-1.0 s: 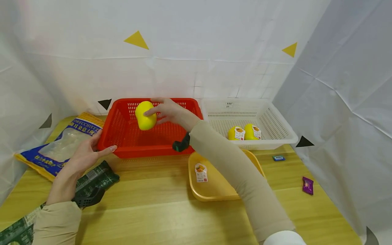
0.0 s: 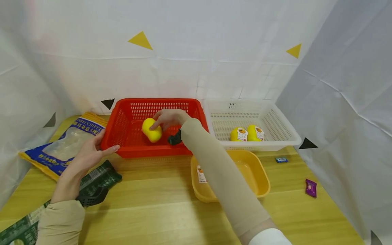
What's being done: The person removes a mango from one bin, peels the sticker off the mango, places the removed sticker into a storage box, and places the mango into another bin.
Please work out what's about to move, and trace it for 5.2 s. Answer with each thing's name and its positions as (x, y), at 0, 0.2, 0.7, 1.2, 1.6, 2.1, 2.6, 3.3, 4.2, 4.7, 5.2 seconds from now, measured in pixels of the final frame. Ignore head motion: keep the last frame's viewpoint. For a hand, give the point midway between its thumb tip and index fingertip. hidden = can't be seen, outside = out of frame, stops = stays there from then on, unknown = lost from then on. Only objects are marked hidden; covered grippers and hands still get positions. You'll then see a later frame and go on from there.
right hand: (155, 125) (155, 128) (156, 128) (153, 129) (153, 132) (155, 130) (156, 124) (157, 121) (170, 128) (180, 132) (191, 136)

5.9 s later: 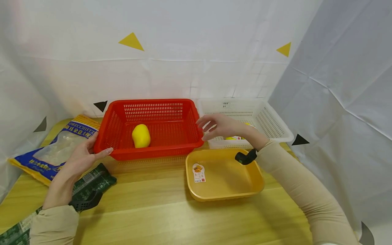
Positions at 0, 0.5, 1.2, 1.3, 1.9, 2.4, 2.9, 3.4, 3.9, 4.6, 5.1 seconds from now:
yellow mango: (232, 137) (232, 137) (232, 137) (232, 137) (232, 137) (232, 137) (230, 135) (229, 134) (227, 134) stops
white and orange fruit sticker: (236, 137) (236, 137) (236, 137) (236, 137) (236, 137) (236, 137) (233, 132) (229, 131) (226, 131) (222, 131) (222, 131)
right hand: (204, 133) (216, 127) (228, 124) (229, 124) (236, 125) (237, 130) (234, 132) (230, 133) (230, 132) (226, 133) (226, 133)

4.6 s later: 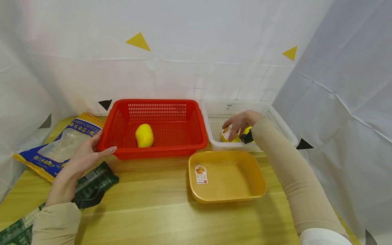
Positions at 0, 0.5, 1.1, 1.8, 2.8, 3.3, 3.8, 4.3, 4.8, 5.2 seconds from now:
yellow mango: (230, 135) (230, 135) (229, 135) (231, 131) (233, 128) (232, 127) (229, 128) (225, 132) (219, 137) (214, 142)
white and orange fruit sticker: (227, 132) (226, 133) (226, 133) (228, 127) (231, 122) (231, 120) (228, 122) (225, 127) (220, 133) (214, 138)
right hand: (229, 135) (229, 135) (230, 135) (231, 128) (233, 123) (232, 122) (230, 123) (227, 129) (222, 133) (216, 139)

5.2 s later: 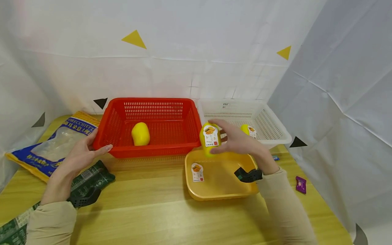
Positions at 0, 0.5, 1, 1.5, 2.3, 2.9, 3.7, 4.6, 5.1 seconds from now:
yellow mango: (210, 140) (203, 146) (198, 151) (184, 160) (163, 178) (157, 185) (158, 187) (164, 185) (165, 184)
white and orange fruit sticker: (211, 136) (204, 142) (200, 147) (186, 156) (163, 173) (156, 182) (157, 182) (167, 179) (168, 178)
left hand: (111, 135) (111, 135) (111, 135) (110, 134) (111, 134) (111, 134) (106, 125) (166, 175) (168, 174)
right hand: (213, 137) (206, 143) (201, 147) (188, 156) (165, 174) (157, 182) (159, 182) (167, 179) (168, 178)

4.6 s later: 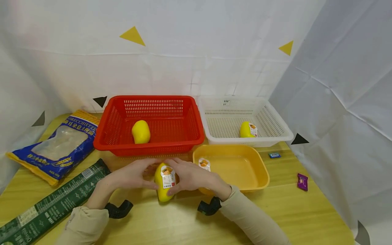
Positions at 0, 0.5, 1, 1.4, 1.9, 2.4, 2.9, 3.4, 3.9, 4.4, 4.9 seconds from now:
white and orange fruit sticker: (168, 177) (169, 176) (167, 177) (167, 177) (167, 177) (167, 176) (168, 173) (171, 172) (176, 170) (183, 169) (190, 164)
right hand: (168, 177) (168, 176) (174, 171) (173, 169) (172, 167) (172, 166) (174, 164) (176, 166) (183, 167) (188, 166) (196, 162)

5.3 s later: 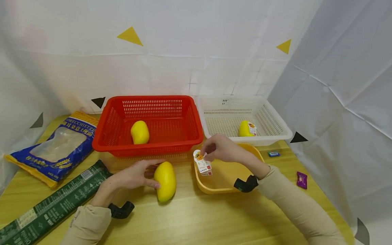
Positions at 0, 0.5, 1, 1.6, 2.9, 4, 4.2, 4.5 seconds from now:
white and orange fruit sticker: (202, 161) (214, 162) (221, 168) stops
right hand: (208, 158) (220, 162) (227, 167) (228, 167) (223, 169) (230, 169) stops

